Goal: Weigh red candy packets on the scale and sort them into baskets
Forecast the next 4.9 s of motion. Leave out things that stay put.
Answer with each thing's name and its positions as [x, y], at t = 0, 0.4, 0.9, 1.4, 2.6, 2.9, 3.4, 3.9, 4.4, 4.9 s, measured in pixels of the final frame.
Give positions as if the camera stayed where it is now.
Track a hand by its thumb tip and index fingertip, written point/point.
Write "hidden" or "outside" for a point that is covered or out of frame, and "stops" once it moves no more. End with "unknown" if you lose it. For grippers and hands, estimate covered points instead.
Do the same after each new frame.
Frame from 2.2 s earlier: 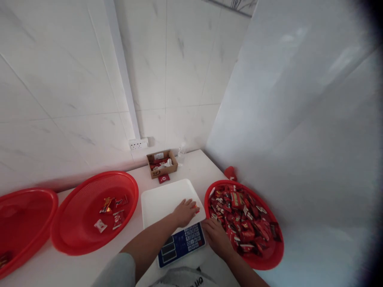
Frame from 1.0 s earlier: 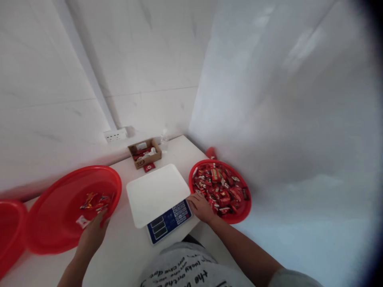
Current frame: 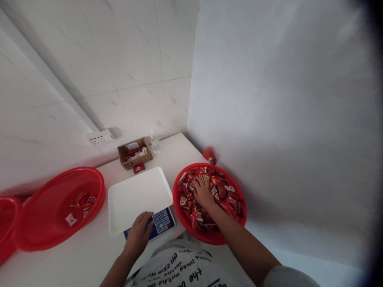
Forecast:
large red snack packet: hidden [198, 186] [145, 197] [144, 200] [135, 205] [134, 206] [134, 206] [134, 206] [134, 206] [132, 200]
small red and white candy packet: hidden hidden [150, 189] [132, 187] stops
small red and white candy packet: hidden hidden hidden hidden [160, 194] [131, 205] stops
left hand: [150, 221]/[153, 214] [143, 220]/[146, 213] [117, 233]/[122, 225] [118, 232]/[124, 222] [135, 228]/[140, 209] [135, 229]/[139, 210] [132, 229]/[139, 210] [131, 230]/[140, 210] [132, 231]/[139, 210] [141, 217]/[141, 199]
right hand: [195, 189]/[192, 182] [196, 187]/[196, 180] [142, 190]/[149, 184] [146, 200]/[147, 194] [173, 187]/[173, 186] [153, 188]/[154, 180] [171, 180]/[170, 173] [193, 183]/[192, 180] [159, 190]/[159, 182] [172, 211]/[171, 198]

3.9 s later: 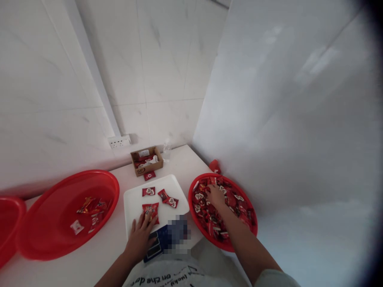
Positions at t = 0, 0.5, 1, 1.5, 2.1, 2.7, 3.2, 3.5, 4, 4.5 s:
large red snack packet: [150, 212] [150, 212] [149, 206] [147, 207] [147, 208] [148, 207] [146, 202] [147, 203] [144, 199] [148, 197]
left hand: [149, 238]/[157, 216] [150, 239]/[157, 217] [159, 224]/[159, 205] [166, 210]/[168, 203] [171, 219]/[172, 206] [172, 203]/[164, 190] [167, 206]/[165, 193] [172, 202]/[163, 190] [161, 218]/[164, 199] [169, 208]/[168, 194]
right hand: [208, 191]/[206, 188] [178, 196]/[176, 189] [189, 218]/[187, 206] stops

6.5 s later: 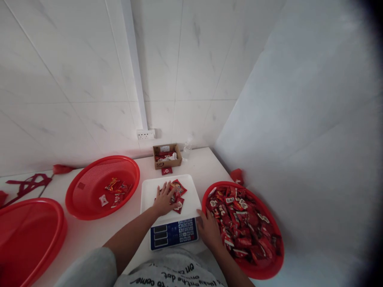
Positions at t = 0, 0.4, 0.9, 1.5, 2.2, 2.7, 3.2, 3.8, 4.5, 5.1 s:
red plastic basket: [103, 187] [103, 187] [103, 193] [103, 200] [102, 204] hidden hidden [44, 245] stops
red plastic basket: [28, 242] [28, 242] [28, 242] [28, 242] [28, 242] [28, 242] [28, 242] [104, 191] [101, 190] [110, 187]
left hand: [178, 203]/[176, 186] [134, 205]/[130, 196] [104, 218]/[104, 213] [78, 213]/[61, 208] [71, 209]/[60, 198] unknown
right hand: [200, 222]/[198, 211] [200, 221]/[197, 211] [201, 221]/[198, 211] [201, 222]/[198, 211] [201, 221]/[198, 210] [200, 219]/[198, 209] [200, 219]/[198, 209] [200, 218]/[198, 209] [190, 216]/[193, 206] [158, 207]/[162, 196]

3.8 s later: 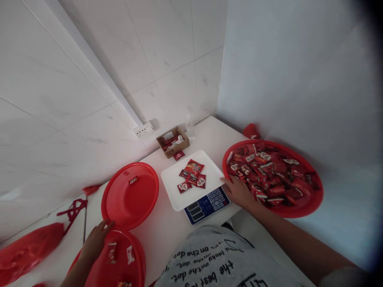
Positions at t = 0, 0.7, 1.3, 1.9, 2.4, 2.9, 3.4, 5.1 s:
large red snack packet: [194, 167] [194, 167] [194, 167] [194, 167] [194, 167] [194, 167] [195, 167] [144, 183]
small red and white candy packet: [184, 187] [184, 187] [183, 186] [188, 181] [193, 176] [169, 191] [147, 183] hidden
small red and white candy packet: [201, 181] [201, 181] hidden hidden [196, 177] [172, 193] hidden hidden
left hand: [95, 240]/[113, 222] [145, 216]/[147, 203] [149, 212]/[152, 203] [174, 226]/[175, 216] [179, 201]/[180, 197] [169, 190]/[178, 191] [138, 187]/[147, 182] [152, 189]/[159, 186]
right hand: [226, 186]/[222, 179] [216, 187]/[216, 177] [183, 191]/[183, 180] [191, 184]/[187, 179] [189, 174]/[188, 173] [170, 197]/[171, 196] [182, 181]/[183, 168] unknown

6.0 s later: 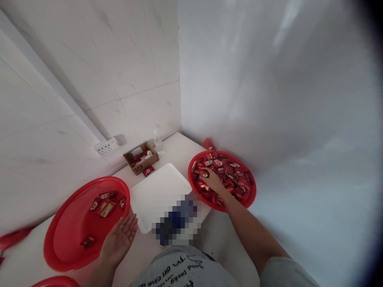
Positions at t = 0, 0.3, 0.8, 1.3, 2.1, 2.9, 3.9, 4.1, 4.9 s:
handful of red candy packets: [205, 175] [210, 167] [173, 175] [162, 191] [156, 192] stops
small orange-red candy packet: hidden hidden [167, 172] [141, 185] [141, 185] [141, 185] [143, 184] [146, 186] [158, 200]
left hand: [124, 221]/[130, 212] [128, 221]/[133, 214] [131, 219]/[134, 216] [133, 225]/[135, 223] [145, 222]/[144, 220] [171, 210]/[173, 207] [147, 188]/[149, 187] [144, 192]/[147, 189] [161, 201]/[161, 198]
right hand: [202, 175]/[201, 168] [208, 168]/[208, 161] [170, 177]/[169, 171] [161, 196]/[157, 185] [170, 189]/[166, 184] [185, 200]/[185, 190] [197, 195]/[197, 189] [197, 195]/[197, 189] [187, 199]/[186, 194]

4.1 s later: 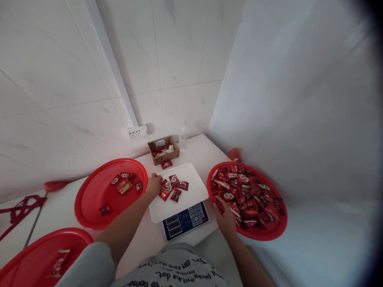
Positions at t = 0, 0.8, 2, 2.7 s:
small orange-red candy packet: [165, 178] [177, 195] hidden hidden
left hand: [161, 182]/[164, 181] [178, 197]/[178, 194] [176, 196]/[168, 182] [184, 188]/[182, 178]
right hand: [215, 204]/[215, 197] [205, 205]/[204, 199] [221, 197]/[224, 195] [221, 197]/[224, 195]

